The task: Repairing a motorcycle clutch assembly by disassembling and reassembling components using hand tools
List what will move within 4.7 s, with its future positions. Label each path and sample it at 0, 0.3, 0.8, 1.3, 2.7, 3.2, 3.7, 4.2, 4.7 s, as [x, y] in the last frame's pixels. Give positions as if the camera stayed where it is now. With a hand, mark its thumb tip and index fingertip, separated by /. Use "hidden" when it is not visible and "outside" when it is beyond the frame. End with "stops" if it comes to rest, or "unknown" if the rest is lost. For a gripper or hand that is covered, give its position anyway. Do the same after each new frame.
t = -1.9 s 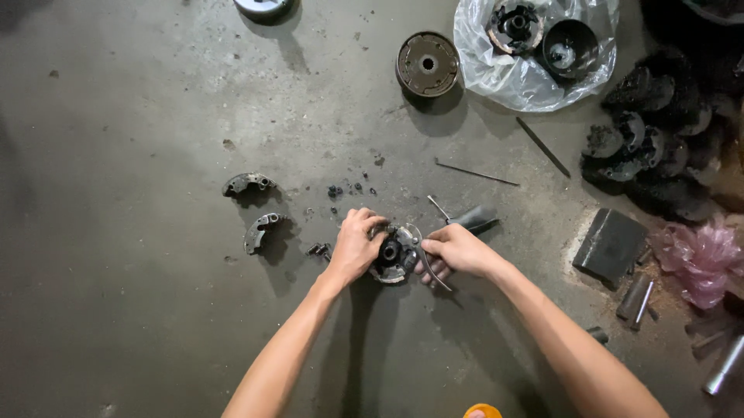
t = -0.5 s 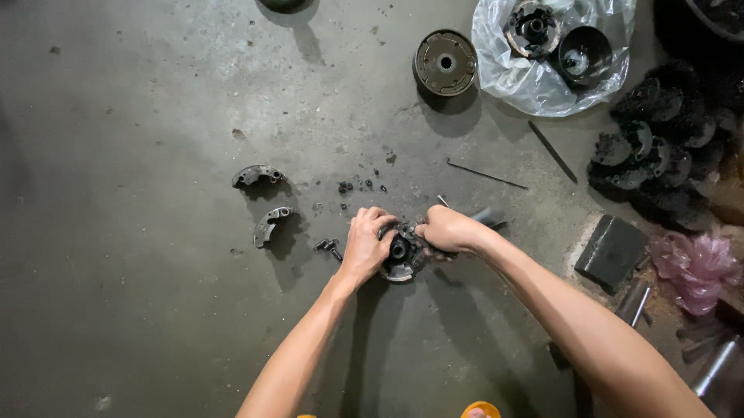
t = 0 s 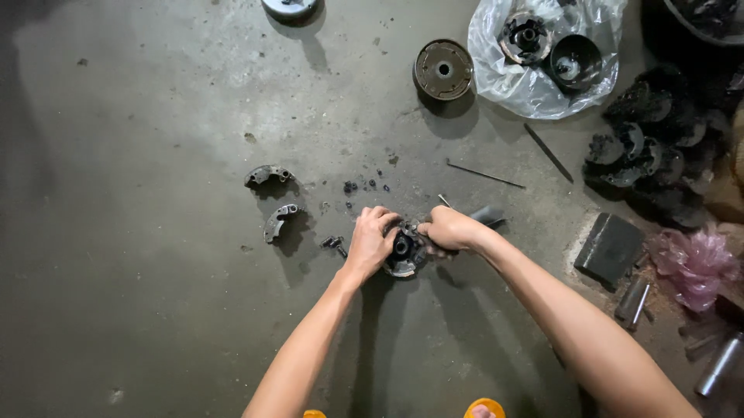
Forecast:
round clutch shoe assembly: [401, 248] [401, 250] [408, 251] [407, 264] [407, 264] [407, 264] [405, 261] [409, 269] [409, 269]
metal pliers: [423, 233] [424, 235] [422, 209] [480, 220] [403, 239] [409, 239] [420, 273] [449, 229] [413, 243]
left hand: [397, 232]/[400, 220] [397, 232]/[399, 222] [397, 283]/[394, 225] [330, 198]/[329, 200] [394, 232]/[395, 228] [397, 234]/[397, 233] [391, 241]/[388, 237] [389, 266]/[389, 266] [400, 260]/[399, 252]
right hand: [420, 230]/[432, 248] [421, 231]/[433, 249] [419, 223]/[424, 236] [460, 224]/[456, 223] [406, 250]/[404, 270] [408, 246]/[409, 270] [427, 268]/[417, 283] [438, 242]/[438, 254] [404, 255]/[408, 261]

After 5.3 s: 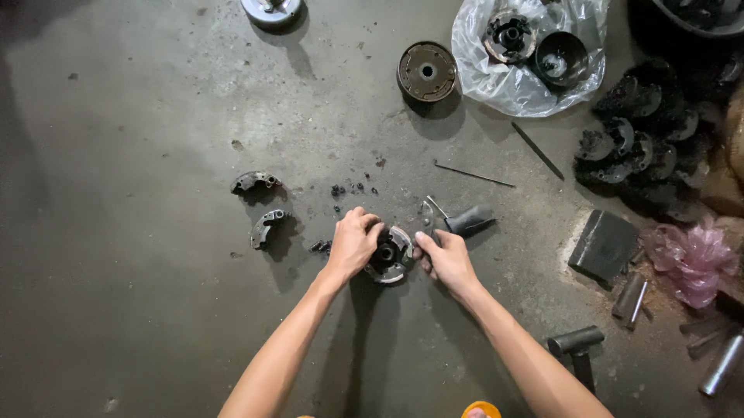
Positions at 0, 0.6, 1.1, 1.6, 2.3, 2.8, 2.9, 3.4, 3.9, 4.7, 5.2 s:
metal pliers: [429, 225] [422, 230] [416, 232] [408, 244] [399, 237] [401, 234] [402, 235] [403, 235] [405, 238] [436, 182] [438, 184]
left hand: [382, 226]/[379, 226] [388, 223]/[385, 222] [388, 232]/[387, 221] [387, 233]/[388, 221] [384, 234]/[388, 223] [387, 231]/[389, 221] [387, 231]/[390, 219] [387, 230]/[389, 219] [386, 231]/[389, 218] [392, 277]/[385, 223] [360, 201]/[359, 197]
right hand: [419, 233]/[418, 248] [419, 240]/[416, 256] [423, 237]/[416, 250] [414, 230]/[414, 245] [408, 230]/[416, 248] [410, 228]/[417, 246] [409, 228]/[415, 247] [411, 229]/[422, 252] [414, 233]/[424, 256] [438, 195]/[442, 184] [423, 245]/[441, 237]

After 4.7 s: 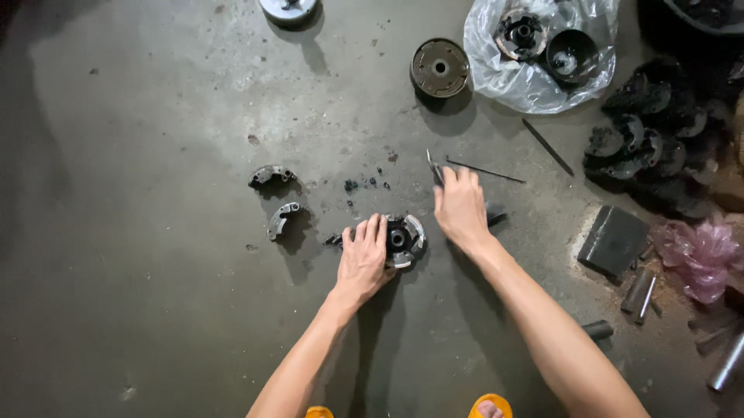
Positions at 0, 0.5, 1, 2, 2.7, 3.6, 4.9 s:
left hand: [390, 271]/[382, 217] [356, 196]/[356, 192] [389, 217]/[389, 211] [343, 189]/[343, 189] [379, 247]/[375, 242] [387, 267]/[366, 221] [362, 231]/[358, 206]
right hand: [435, 188]/[438, 178] [421, 238]/[437, 231] [403, 220]/[398, 210] [409, 237]/[409, 233] [408, 229]/[406, 221] [418, 217]/[414, 215] [418, 241]/[425, 237]

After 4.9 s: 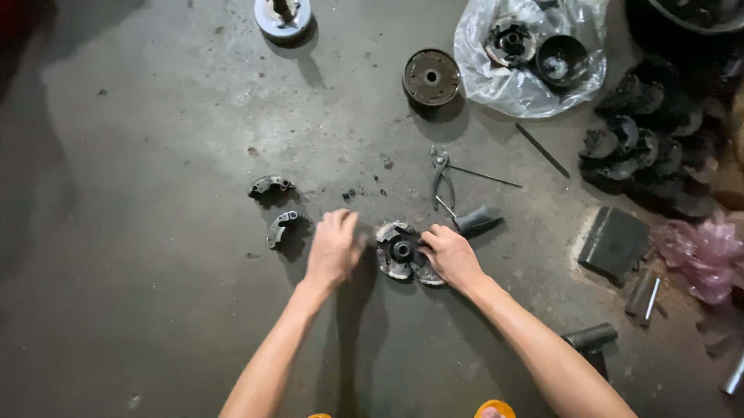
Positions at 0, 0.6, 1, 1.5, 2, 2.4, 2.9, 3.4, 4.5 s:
round clutch shoe assembly: [402, 252] [402, 251] [395, 247] [393, 250] [398, 246] [393, 242] [387, 240] [381, 241] [389, 248]
left hand: [362, 239]/[358, 214] [351, 194]/[348, 191] [372, 230]/[370, 223] [352, 223]/[351, 214] [382, 243]/[376, 235] [379, 237]/[373, 230] [371, 249]/[364, 245] [363, 257]/[368, 247] [372, 255]/[373, 243]
right hand: [420, 249]/[427, 245] [418, 247]/[419, 245] [412, 243]/[412, 238] [410, 251]/[409, 240] [413, 245]/[418, 244] [418, 265]/[427, 248] [423, 243]/[420, 219] [396, 232]/[418, 228] [415, 240]/[414, 234]

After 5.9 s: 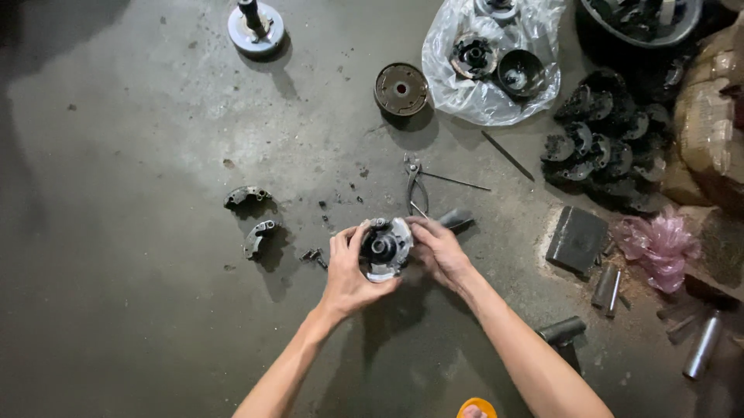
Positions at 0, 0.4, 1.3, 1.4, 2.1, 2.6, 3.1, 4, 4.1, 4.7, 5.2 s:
round clutch shoe assembly: [382, 248] [371, 253] [370, 278] [380, 291] [370, 258] [374, 257] [390, 273] [378, 244] [374, 239] stops
small dark clutch spring: [309, 254] [309, 254] [309, 254] [309, 254] [309, 254] [309, 254] [309, 254] [309, 254] [309, 254] [315, 246] [368, 260]
left hand: [401, 282]/[370, 222] [402, 287]/[356, 214] [391, 300]/[367, 229] [380, 306]/[390, 244] [392, 294]/[360, 217] [395, 293]/[360, 222] [393, 297]/[391, 227] [386, 270]/[399, 225] [382, 265]/[399, 225] [312, 252]/[312, 248] [364, 269]/[366, 261]
right hand: [418, 227]/[410, 224] [388, 261]/[377, 220] [382, 261]/[368, 231] [392, 236]/[371, 248] [365, 287]/[377, 219] [370, 279]/[373, 224] [406, 237]/[387, 238] [398, 251]/[412, 219] [413, 244]/[422, 221] [409, 249]/[403, 238] [377, 259]/[377, 256]

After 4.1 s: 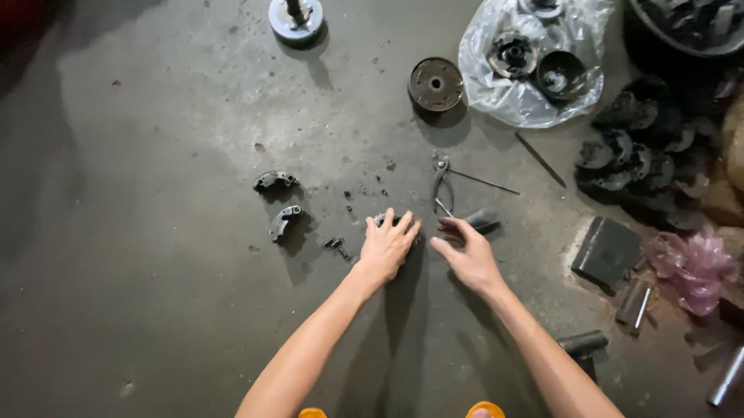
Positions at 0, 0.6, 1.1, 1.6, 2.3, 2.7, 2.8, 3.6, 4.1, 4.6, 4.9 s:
round clutch shoe assembly: [394, 237] [394, 238] [394, 238] [394, 238] [401, 222] [401, 222] [400, 222] [397, 224] [397, 219] stops
metal pliers: [443, 185] [443, 185] [443, 185] [443, 185] [443, 185] [443, 185] [443, 185] [443, 185] [443, 185] [433, 145] [433, 186]
small dark clutch spring: [329, 243] [333, 243] [385, 263] [405, 262] hidden hidden hidden hidden hidden hidden hidden
left hand: [397, 263]/[416, 225] [328, 247]/[328, 244] [380, 267]/[383, 259] [391, 270]/[392, 264] [401, 241]/[399, 239] [402, 240]/[398, 240] [401, 240]/[397, 242] [398, 260]/[375, 226] [390, 257]/[389, 229] [395, 267]/[386, 243] [386, 255]/[396, 243]
right hand: [430, 244]/[440, 222] [426, 249]/[421, 237] [393, 257]/[392, 254] [416, 260]/[416, 249] [435, 246]/[426, 225] [429, 240]/[422, 229] [422, 237]/[421, 226] [414, 232]/[420, 223] [416, 228]/[428, 225] [436, 178]/[447, 176] [452, 231]/[451, 227]

